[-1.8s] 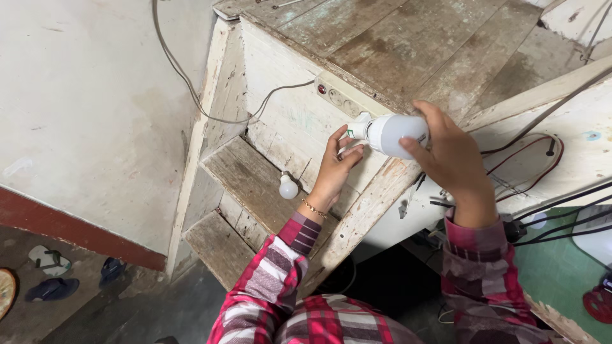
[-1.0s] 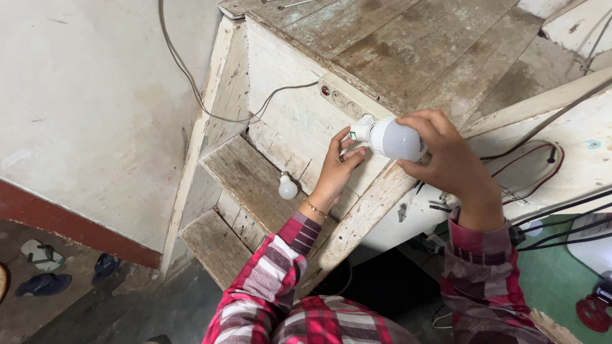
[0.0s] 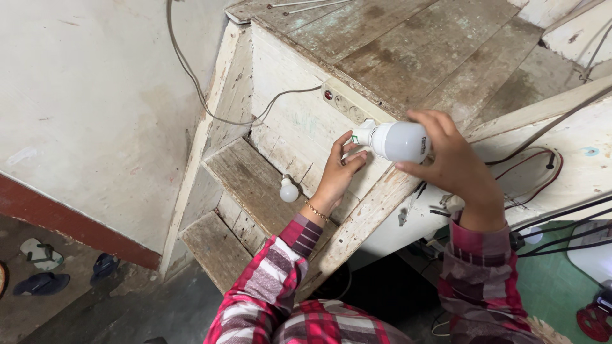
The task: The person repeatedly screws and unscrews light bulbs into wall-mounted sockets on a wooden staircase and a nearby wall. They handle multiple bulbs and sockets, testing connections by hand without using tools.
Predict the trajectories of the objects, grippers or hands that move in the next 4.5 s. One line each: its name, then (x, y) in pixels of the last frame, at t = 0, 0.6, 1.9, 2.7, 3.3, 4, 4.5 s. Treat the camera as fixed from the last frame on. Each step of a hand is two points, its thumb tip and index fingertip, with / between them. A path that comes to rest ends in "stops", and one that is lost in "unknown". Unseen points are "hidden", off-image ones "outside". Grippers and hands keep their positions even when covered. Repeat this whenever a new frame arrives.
left hand: (363, 158)/(351, 132) (363, 158)/(351, 133) (362, 160)/(351, 132) (361, 136)/(359, 132) (361, 136)/(361, 132) (358, 144)/(350, 134) (359, 144)/(351, 134)
right hand: (398, 167)/(410, 114) (391, 166)/(411, 110) (384, 155)/(398, 118) (378, 149)/(431, 122) (388, 164)/(414, 124) (401, 163)/(413, 121) (426, 134)/(417, 120)

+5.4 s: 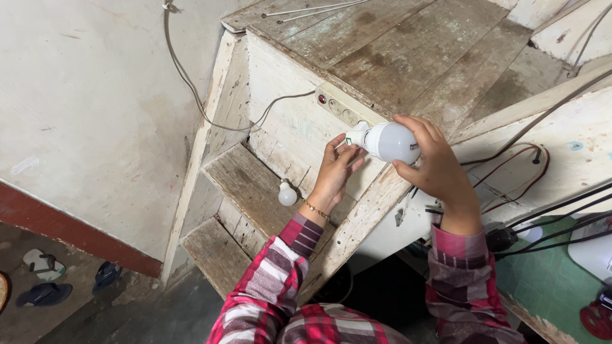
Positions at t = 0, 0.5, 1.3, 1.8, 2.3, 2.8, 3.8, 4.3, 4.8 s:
large white cylindrical LED bulb: (392, 142) (393, 143) (393, 143) (394, 143) (392, 144) (393, 142) (393, 144) (396, 144) (402, 155)
left hand: (353, 147)/(345, 136) (353, 147)/(345, 136) (353, 148)/(345, 136) (353, 147)/(345, 135) (352, 149)/(345, 136) (351, 149)/(345, 137) (351, 149)/(346, 137) (351, 150)/(345, 137) (338, 162)/(339, 149)
right hand: (394, 162)/(397, 117) (391, 147)/(410, 124) (393, 163)/(400, 121) (390, 155)/(407, 118) (393, 146)/(408, 121) (387, 147)/(409, 116) (390, 166)/(398, 118) (396, 161)/(402, 121) (409, 180)/(430, 140)

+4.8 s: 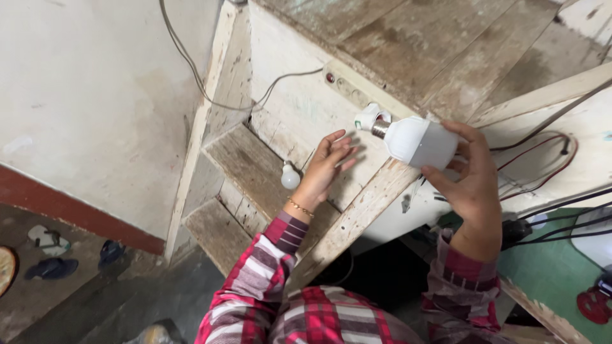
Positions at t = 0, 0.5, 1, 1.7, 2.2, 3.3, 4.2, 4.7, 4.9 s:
large white cylindrical LED bulb: (418, 141) (317, 172) (310, 181) (310, 179) (307, 175) (314, 179) stops
small round white LED bulb: (290, 177) (290, 177) (290, 177) (290, 177) (290, 177) (290, 160) (386, 140) (419, 131) (414, 129)
left hand: (346, 146)/(346, 132) (301, 185)/(305, 177) (317, 195)/(305, 187) (324, 193)/(307, 190) (313, 195)/(299, 194) (276, 168)/(278, 165) (346, 137)/(346, 109) (368, 141)/(362, 115) (369, 141)/(363, 115)
right hand: (422, 168)/(448, 125) (341, 181)/(333, 175) (329, 195)/(323, 195) (326, 192)/(329, 188) (312, 168)/(311, 173) (288, 165)/(296, 151) (381, 163)/(403, 125) (413, 147)/(432, 112) (408, 145)/(423, 108)

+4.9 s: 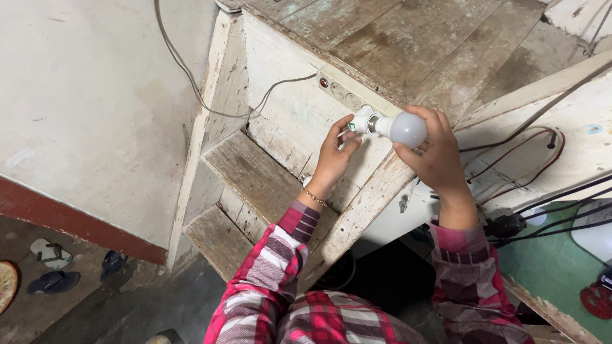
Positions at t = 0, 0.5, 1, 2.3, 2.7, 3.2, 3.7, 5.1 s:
right hand: (395, 144)/(408, 108) (388, 145)/(401, 106) (385, 137)/(405, 106) (386, 144)/(403, 101) (390, 133)/(415, 123) (393, 145)/(397, 112) (388, 143)/(394, 107) (390, 146)/(393, 111)

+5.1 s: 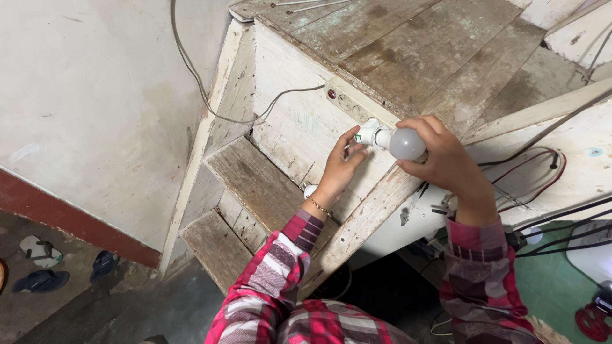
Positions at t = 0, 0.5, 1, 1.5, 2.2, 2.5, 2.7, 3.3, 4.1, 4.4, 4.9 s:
right hand: (397, 160)/(401, 126) (397, 162)/(404, 120) (399, 146)/(411, 117) (401, 137)/(415, 126) (396, 149)/(408, 115) (391, 161)/(397, 123) (390, 159)/(399, 124) (389, 153)/(410, 118) (389, 144)/(412, 122) (387, 153)/(406, 123) (394, 142)/(416, 121)

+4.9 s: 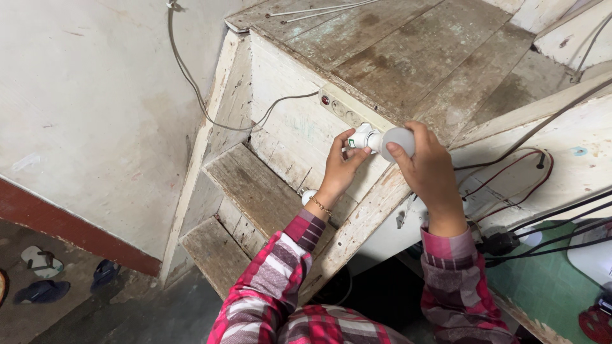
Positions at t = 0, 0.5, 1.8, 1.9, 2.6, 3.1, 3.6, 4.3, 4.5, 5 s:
right hand: (385, 145)/(406, 124) (384, 160)/(397, 120) (381, 154)/(402, 118) (384, 145)/(401, 124) (383, 147)/(399, 123) (392, 165)/(390, 135) (385, 152)/(398, 124) (386, 143)/(402, 123) (389, 145)/(400, 125) (392, 163)/(388, 133)

